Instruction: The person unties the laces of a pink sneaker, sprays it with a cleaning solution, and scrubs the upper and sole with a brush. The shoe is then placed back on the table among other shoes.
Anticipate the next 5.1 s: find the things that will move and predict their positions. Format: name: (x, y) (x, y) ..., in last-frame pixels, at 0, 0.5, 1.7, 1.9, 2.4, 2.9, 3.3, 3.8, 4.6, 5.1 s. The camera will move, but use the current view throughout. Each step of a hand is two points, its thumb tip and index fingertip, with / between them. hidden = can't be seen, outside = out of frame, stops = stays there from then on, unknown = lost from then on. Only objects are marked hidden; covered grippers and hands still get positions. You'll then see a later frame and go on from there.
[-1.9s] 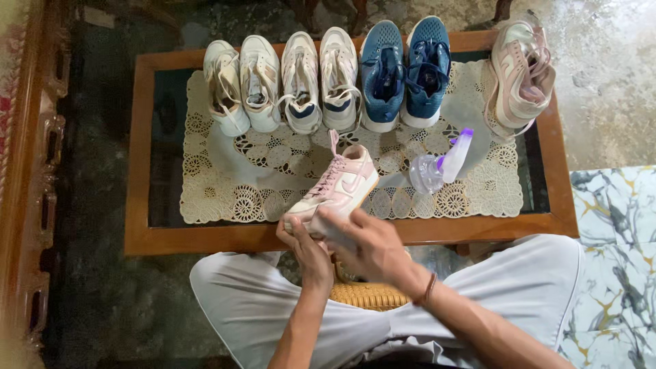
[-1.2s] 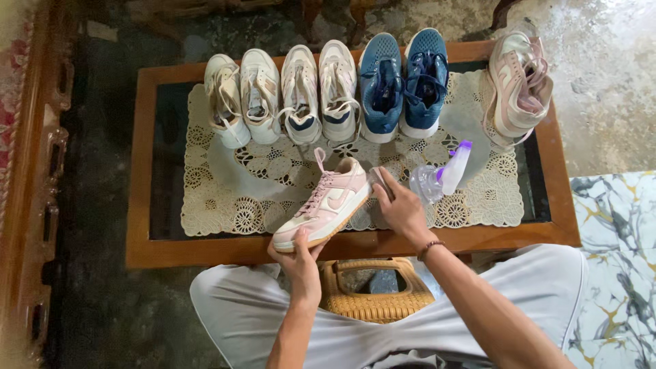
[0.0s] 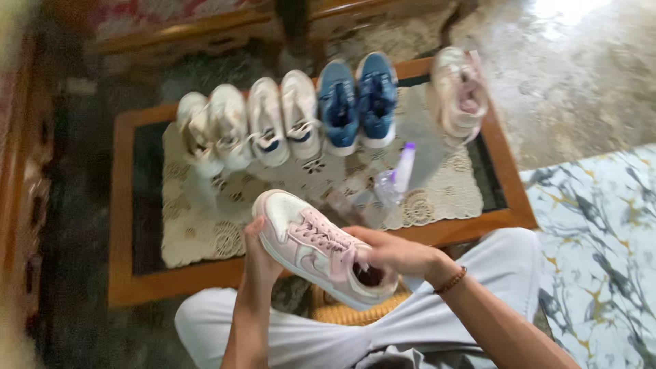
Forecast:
pink and white sneaker: (320, 249) (522, 90) (445, 40) (447, 37) (407, 92) stops
pink and white sneaker: (458, 94) (458, 94) (458, 94) (458, 94) (440, 96) (419, 160) (403, 191) (366, 200) (355, 204) (355, 201)
clear spray bottle with purple nozzle: (396, 178) (396, 178) (396, 178) (396, 178) (396, 178) (396, 178) (362, 187) (340, 200) (312, 205) (317, 198)
left hand: (258, 217)/(287, 202) (382, 148)/(387, 145) (435, 137)/(425, 127) (430, 138)/(420, 128) (399, 131)/(400, 130) (387, 217)/(356, 179) (372, 207)/(350, 186) (347, 213)/(336, 196) (322, 222)/(289, 206) (366, 223)/(354, 199)
right hand: (351, 255)/(334, 237) (475, 175)/(472, 147) (432, 122)/(436, 108) (425, 127)/(438, 111) (445, 126)/(445, 120) (418, 197)/(421, 196) (404, 238)/(400, 232) (381, 253)/(378, 248) (364, 231)/(369, 220) (376, 210)/(376, 197)

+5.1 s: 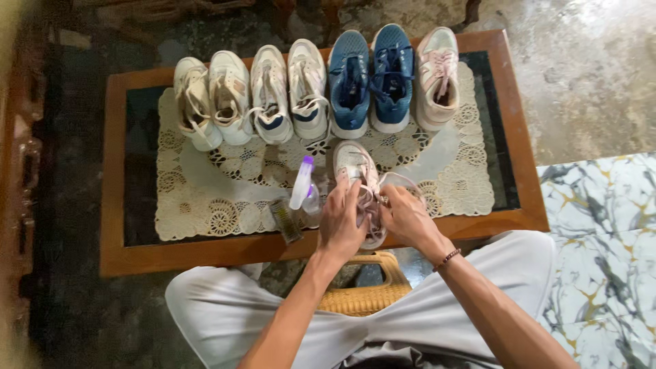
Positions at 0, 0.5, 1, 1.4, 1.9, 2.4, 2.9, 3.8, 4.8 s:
pink and white sneaker: (359, 192) (378, 201) (384, 203) (387, 205) (381, 202) (383, 204) (372, 203) (390, 211) (382, 213)
left hand: (366, 218)/(357, 190) (374, 194)/(377, 194) (317, 211)/(325, 208) (353, 241)/(332, 204) (308, 216)/(314, 211) (356, 229)/(341, 196) (378, 223)/(351, 183) (370, 198)/(375, 188) (384, 233)/(382, 210)
right hand: (380, 205)/(382, 191) (386, 219)/(401, 178) (379, 210)/(376, 206) (383, 202)/(384, 201) (397, 199)/(399, 205) (398, 192)/(396, 187) (408, 183)/(407, 177) (394, 200)/(402, 198) (380, 222)/(376, 217)

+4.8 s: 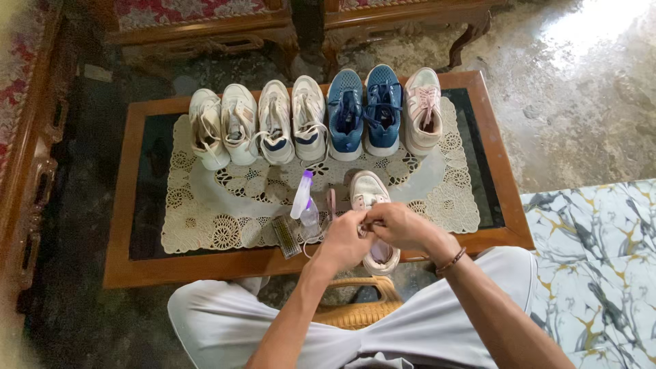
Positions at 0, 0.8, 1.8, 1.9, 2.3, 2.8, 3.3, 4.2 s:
pink and white sneaker: (374, 218) (374, 219) (373, 214) (375, 214) (374, 211) (373, 216) (383, 228) (385, 228)
left hand: (375, 236)/(374, 216) (352, 229)/(342, 218) (373, 218)/(368, 195) (369, 216)/(368, 205) (361, 218)/(361, 199) (356, 209)/(355, 209) (357, 210)/(355, 210) (366, 212)/(364, 210)
right hand: (372, 226)/(369, 223) (400, 206)/(409, 212) (367, 205)/(370, 206) (367, 201)/(370, 203) (369, 205)/(367, 209) (378, 217)/(385, 196) (389, 228)/(396, 211) (375, 213)/(375, 206)

